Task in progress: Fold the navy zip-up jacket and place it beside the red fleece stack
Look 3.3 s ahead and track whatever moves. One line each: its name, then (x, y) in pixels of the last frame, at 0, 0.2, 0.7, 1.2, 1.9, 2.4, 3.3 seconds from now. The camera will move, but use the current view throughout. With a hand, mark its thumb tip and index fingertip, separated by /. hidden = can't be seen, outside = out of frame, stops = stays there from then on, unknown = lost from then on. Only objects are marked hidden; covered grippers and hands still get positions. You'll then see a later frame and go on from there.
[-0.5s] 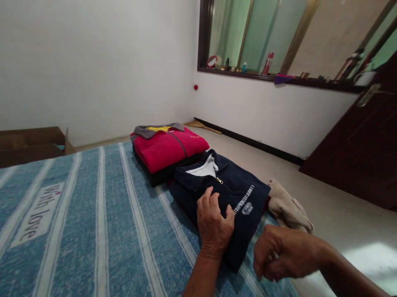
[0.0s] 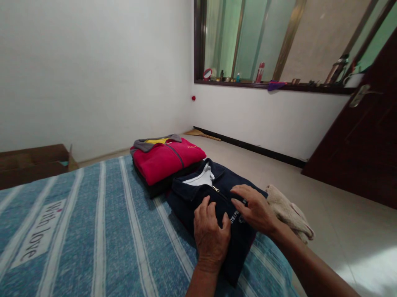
left hand: (222, 213)/(218, 204) (217, 211)/(213, 201) (211, 208)/(204, 196) (209, 211)/(201, 197) (202, 207)/(190, 194) (201, 218)/(190, 202) (255, 287)/(236, 247)
right hand: (233, 201)/(229, 194) (226, 200)/(232, 185) (213, 195)/(223, 182) (211, 196)/(221, 187) (209, 194)/(219, 187) (210, 195)/(221, 187) (211, 197)/(222, 190)

